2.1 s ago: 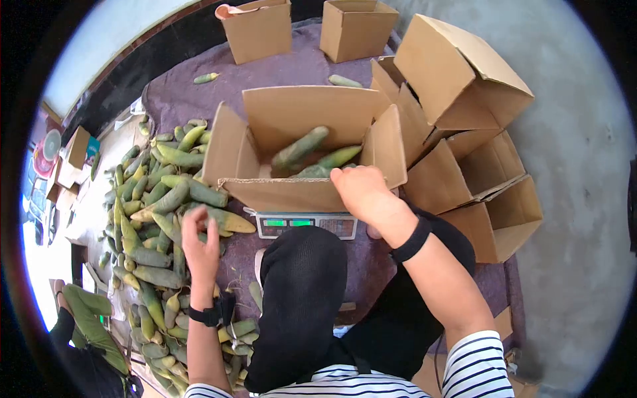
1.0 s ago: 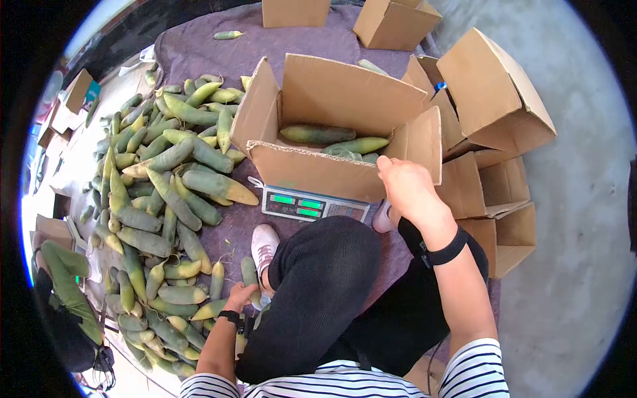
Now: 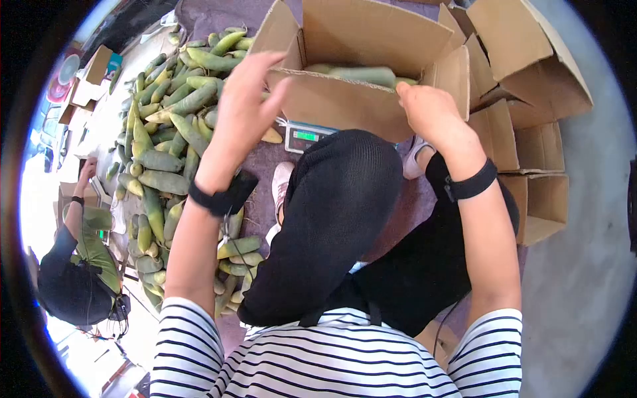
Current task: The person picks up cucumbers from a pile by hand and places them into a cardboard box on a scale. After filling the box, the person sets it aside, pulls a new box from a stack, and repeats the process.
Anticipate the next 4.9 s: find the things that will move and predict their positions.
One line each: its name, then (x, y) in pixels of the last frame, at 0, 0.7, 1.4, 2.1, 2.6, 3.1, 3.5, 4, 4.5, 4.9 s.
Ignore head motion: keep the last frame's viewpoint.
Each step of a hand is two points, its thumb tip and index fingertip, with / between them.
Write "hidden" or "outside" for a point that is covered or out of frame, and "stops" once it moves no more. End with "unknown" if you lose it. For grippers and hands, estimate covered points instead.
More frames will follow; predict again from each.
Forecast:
long dark green cucumber: (239, 247) (236, 246) (223, 176) (345, 63) stops
slim yellow-tipped cucumber: (235, 223) (235, 223) (235, 223) (235, 223) (235, 223) (247, 215) (247, 184) (341, 51) (356, 75) hidden
left hand: (286, 79)/(282, 55) (238, 249)/(238, 242) (234, 189)/(218, 166) (267, 186)/(261, 175) (237, 227)/(227, 219) (248, 230)/(235, 221) (257, 196)/(244, 186) (314, 69)/(313, 42) (260, 266)/(257, 251) (264, 277)/(263, 265)

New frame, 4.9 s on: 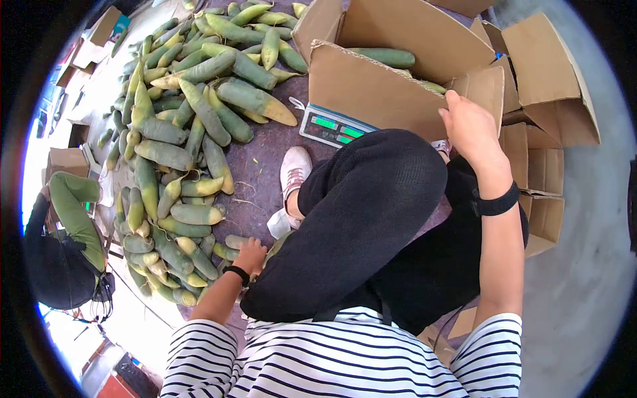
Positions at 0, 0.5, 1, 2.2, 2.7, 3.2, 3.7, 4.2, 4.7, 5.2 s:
open cardboard box of cucumbers: (445, 336) (445, 336) (445, 336) (445, 336) (445, 336) (445, 336) (445, 336) (432, 376) (419, 368) (413, 359)
tapered light green cucumber: (278, 245) (278, 245) (264, 228) (435, 67) stops
left hand: (262, 265)/(262, 252) (268, 252)/(266, 250) (251, 242)/(246, 225) (433, 193)/(447, 138) (321, 164)/(333, 115) (291, 158)/(291, 114) (280, 130)/(289, 95) (282, 125)/(290, 91) (360, 157)/(371, 106) outside
right hand: (445, 110)/(453, 106) (444, 110)/(452, 106) (444, 110)/(452, 104) (452, 111)/(451, 107) (456, 114)/(462, 101) (558, 188)/(566, 169) (434, 296)/(436, 291) (417, 317)/(421, 313) (398, 334)/(400, 331) (429, 302)/(431, 306)

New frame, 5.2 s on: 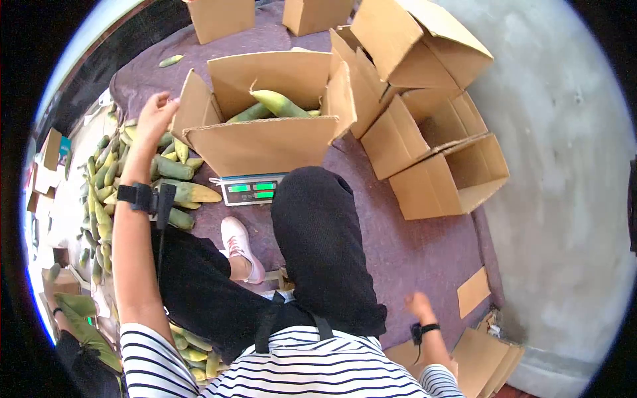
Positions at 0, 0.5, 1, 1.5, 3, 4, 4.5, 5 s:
open cardboard box with flared flaps: (267, 114) (263, 108) (270, 108) (412, 212) (409, 316) stops
open cardboard box with upright flaps: (451, 179) (451, 179) (451, 179) (451, 179) (430, 202) (384, 160) (261, 105) (230, 119)
left hand: (176, 99)/(168, 93) (184, 111)/(177, 117) (195, 112)/(194, 115) (349, 183)/(345, 182) (169, 226)/(159, 199) (166, 240)/(150, 213) stops
right hand: (404, 298)/(410, 300) (349, 92)/(364, 109) (344, 107)/(346, 114) (460, 260)/(458, 262) (403, 211)/(410, 219) (371, 208)/(387, 200) (233, 125)/(244, 111) (236, 123)/(237, 101)

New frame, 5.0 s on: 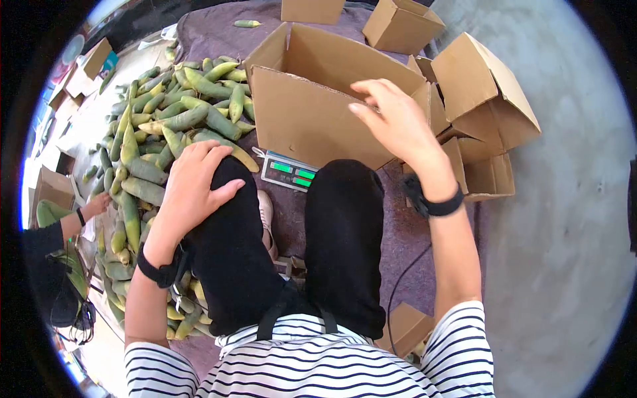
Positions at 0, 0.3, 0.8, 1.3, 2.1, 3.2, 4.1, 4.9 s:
plump gray-green cucumber: hidden hidden hidden (173, 246) (179, 252) (334, 82) hidden hidden
left hand: (232, 184)/(226, 149) (228, 182)/(220, 152) (210, 188)/(215, 159) (199, 262)/(195, 261) (174, 253)/(173, 244) (326, 91)/(321, 68) (224, 273)/(219, 263) (195, 286)/(179, 283)
right hand: (357, 107)/(361, 89) (359, 161)/(361, 138) (358, 120)/(362, 96) (375, 119)/(381, 98) (361, 119)/(372, 101) (352, 130)/(360, 124) (356, 123)/(365, 117) (355, 122)/(363, 116)

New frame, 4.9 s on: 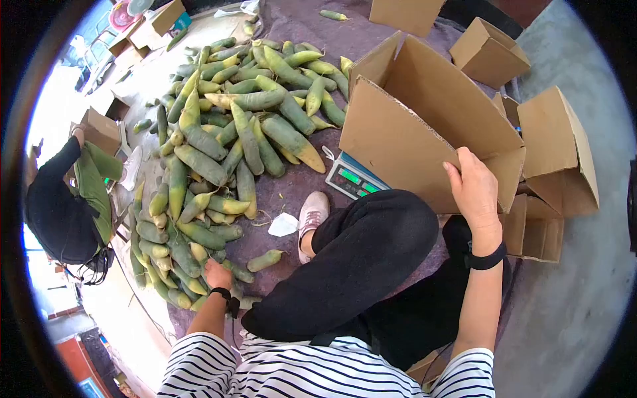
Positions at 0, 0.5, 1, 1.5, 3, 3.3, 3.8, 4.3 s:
open cardboard box with upright flaps: (430, 121) (446, 128) (457, 136) (447, 136) (446, 129) (447, 132) (449, 133) (436, 143)
thick green cucumber: (211, 272) (239, 275) (354, 77) hidden hidden hidden hidden hidden
pointed cucumber with thin tail: (195, 207) (195, 207) hidden hidden (217, 215) (267, 180) (459, 130) hidden
left hand: (227, 268)/(212, 261) (244, 275)/(230, 261) (306, 85)/(277, 47) (424, 112)/(425, 101) (220, 229)/(208, 221) (269, 204)/(261, 184) (436, 125)/(444, 106) (265, 226)/(264, 218)

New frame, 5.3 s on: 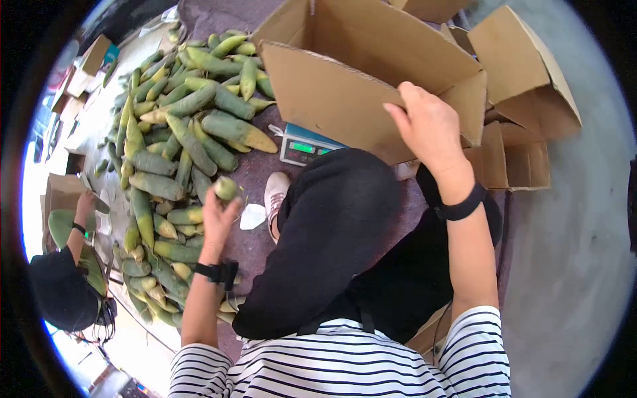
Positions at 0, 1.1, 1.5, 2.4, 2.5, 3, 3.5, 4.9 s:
open cardboard box with upright flaps: (370, 75) (361, 85) (350, 86) (370, 71) (373, 72) (377, 78) (358, 84) (374, 77)
short yellow-ended cucumber: (137, 253) (137, 253) (135, 257) (180, 209) (187, 170) (359, 69) hidden hidden
large green cucumber: (169, 277) (169, 277) (169, 277) (169, 277) (169, 277) (169, 277) (169, 277) (182, 271)
left hand: (238, 200)/(227, 185) (234, 265)/(229, 256) (145, 260)/(125, 255) (154, 210)/(167, 221) (153, 181)/(172, 200) (300, 64)/(308, 92) (221, 258)/(218, 265) (174, 279)/(188, 278)

